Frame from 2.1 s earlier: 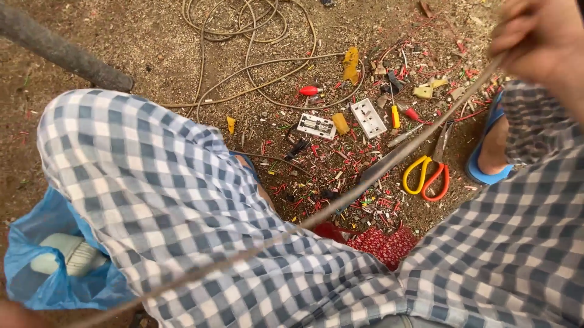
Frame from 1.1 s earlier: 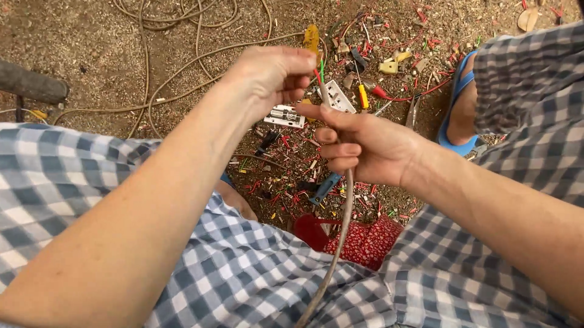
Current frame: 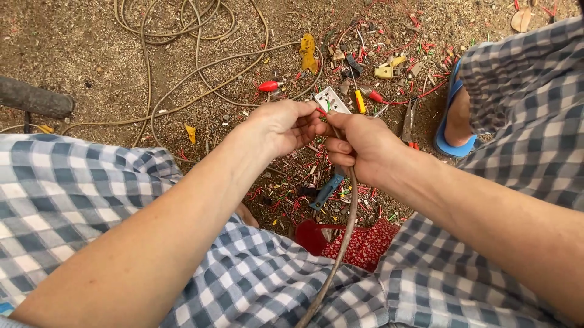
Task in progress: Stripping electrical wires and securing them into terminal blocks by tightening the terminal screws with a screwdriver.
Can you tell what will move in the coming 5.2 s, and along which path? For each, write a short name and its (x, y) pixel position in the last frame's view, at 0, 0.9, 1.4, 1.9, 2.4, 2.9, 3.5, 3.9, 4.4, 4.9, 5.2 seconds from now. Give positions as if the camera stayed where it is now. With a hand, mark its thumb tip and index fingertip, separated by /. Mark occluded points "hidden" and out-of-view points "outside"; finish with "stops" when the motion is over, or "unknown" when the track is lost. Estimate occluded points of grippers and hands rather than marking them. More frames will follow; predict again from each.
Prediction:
left hand: (310, 103)/(316, 109) (316, 95)/(321, 101) (284, 77)/(289, 87) (312, 87)/(316, 95) (313, 95)/(317, 99) (312, 109)/(314, 116) (313, 94)/(316, 106) (315, 101)/(315, 114) (313, 115)/(306, 128) (312, 96)/(313, 117) (316, 107)/(314, 116)
right hand: (333, 113)/(328, 121) (336, 111)/(350, 115) (338, 118)/(351, 119) (328, 102)/(346, 108) (329, 104)/(348, 110) (325, 121)/(342, 123) (327, 114)/(343, 117) (324, 118)/(340, 122) (318, 132)/(335, 135) (335, 125)/(340, 127) (334, 125)/(338, 128)

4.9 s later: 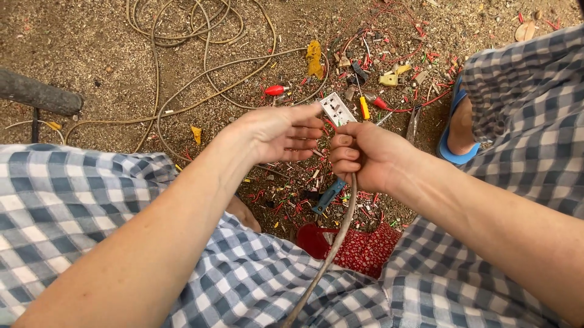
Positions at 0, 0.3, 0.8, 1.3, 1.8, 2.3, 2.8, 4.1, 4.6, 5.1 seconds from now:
grey cable with red and green wire ends: (348, 219) (350, 219) (351, 219) (352, 218) (351, 219) (350, 223) (352, 221) (356, 230) stops
left hand: (316, 101)/(317, 122) (320, 112)/(317, 121) (318, 112)/(319, 119) (319, 105)/(319, 115) (319, 114)/(313, 123) (309, 123)/(300, 134) (310, 104)/(316, 117) (291, 127)/(281, 137) (309, 136)/(309, 143) (307, 135)/(311, 141)
right hand: (338, 130)/(343, 133) (338, 131)/(342, 134) (333, 133)/(340, 136) (333, 129)/(344, 131) (332, 130)/(341, 134) (332, 138)/(336, 142) (325, 130)/(328, 136) (327, 154)/(333, 159) (330, 148)/(333, 154) (329, 149)/(336, 155)

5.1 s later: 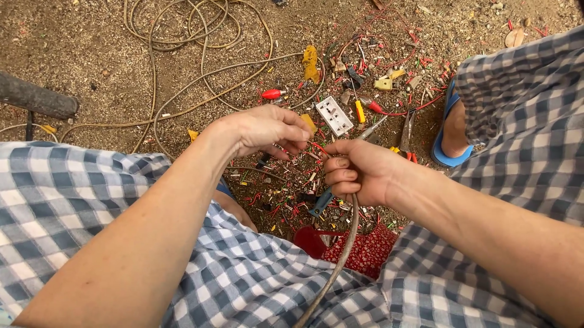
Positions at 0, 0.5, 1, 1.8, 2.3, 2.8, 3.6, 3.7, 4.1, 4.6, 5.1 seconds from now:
grey cable with red and green wire ends: (354, 228) (353, 228) (353, 228) (357, 228) (356, 230) (354, 230) (359, 238) stops
left hand: (306, 136)/(309, 142) (307, 141)/(307, 143) (308, 136)/(304, 145) (306, 142)/(313, 139) (313, 147)/(314, 147) (314, 148)/(309, 154) (318, 157)/(323, 153) (317, 157)/(321, 155) (318, 157)/(320, 157) (318, 157)/(314, 161) (317, 163)/(317, 162)
right hand: (328, 150)/(335, 155) (327, 150)/(333, 155) (325, 148)/(335, 155) (333, 153)/(343, 156) (332, 154)/(342, 158) (330, 154)/(337, 158) (335, 166)/(344, 167) (335, 166)/(344, 167) (336, 167)/(348, 171) (336, 169)/(346, 172) (330, 172)/(339, 175)

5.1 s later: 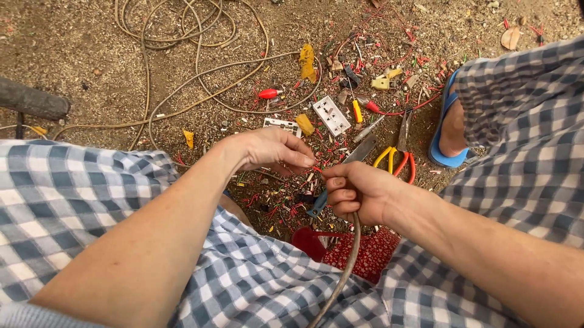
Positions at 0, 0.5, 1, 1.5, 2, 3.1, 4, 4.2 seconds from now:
left hand: (312, 165)/(312, 164) (309, 163)/(309, 171) (310, 154)/(310, 155) (304, 159)/(301, 164) (308, 157)/(311, 154) (312, 162)/(311, 163) (309, 148)/(302, 162) (315, 154)/(311, 161)
right hand: (325, 173)/(334, 177) (324, 174)/(332, 177) (323, 163)/(333, 166) (324, 168)/(333, 171) (328, 163)/(335, 165) (327, 170)/(335, 172) (324, 173)/(326, 175) (316, 168)/(322, 171)

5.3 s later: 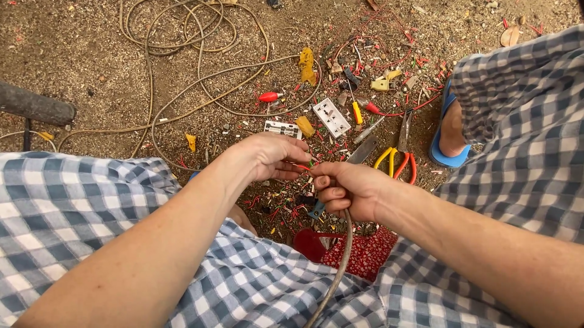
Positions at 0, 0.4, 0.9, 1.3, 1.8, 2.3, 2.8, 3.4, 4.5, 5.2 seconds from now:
grey cable with red and green wire ends: (349, 240) (350, 244) (354, 233) (356, 233) (352, 231) (362, 209) (352, 150) (339, 124) (337, 137) (334, 153)
white terminal block with metal contacts: (283, 129) (283, 129) (283, 129) (283, 129) (283, 129) (283, 129) (283, 129) (283, 129) (274, 61) outside
white socket faceplate: (331, 118) (331, 118) (331, 118) (331, 118) (331, 118) (331, 118) (303, 46) (308, 38) (323, 117) (323, 117)
left hand: (309, 158)/(307, 149) (279, 138)/(271, 131) (327, 139)/(323, 147) (322, 137)/(321, 146) (318, 136)/(316, 141) (288, 137)/(287, 141) (302, 84)/(298, 74) (290, 71)/(311, 47) (267, 88)/(242, 100) (258, 65)/(250, 60)
right hand: (314, 172)/(321, 172) (313, 177)/(316, 178) (337, 152)/(341, 154) (336, 152)/(341, 155) (339, 149)/(337, 153) (399, 101)/(397, 102) (348, 83)/(348, 87) (332, 85)/(327, 87) (332, 89)/(328, 97) (342, 76)/(337, 80)

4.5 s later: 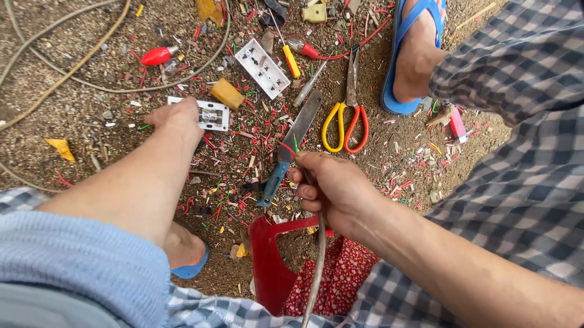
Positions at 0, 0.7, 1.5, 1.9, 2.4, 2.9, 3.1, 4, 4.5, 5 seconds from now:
grey cable with red and green wire ends: (322, 232) (328, 280) outside outside outside outside outside outside outside outside
white terminal block with metal contacts: (199, 114) (151, 148) hidden hidden hidden hidden hidden hidden hidden hidden
left hand: (194, 98)/(162, 120) (172, 93)/(156, 84) outside/(191, 305) (249, 312)/(232, 249) outside/(208, 293) outside/(211, 280) outside/(167, 261) outside/(215, 264) (220, 290)/(240, 261) (223, 302)/(240, 268)
right hand: (302, 154)/(296, 157) (323, 161)/(316, 170) (376, 287)/(364, 277) (347, 306)/(333, 295) (344, 291)/(339, 288) (337, 318)/(332, 302) (339, 320)/(337, 299) outside/(318, 308) outside outside

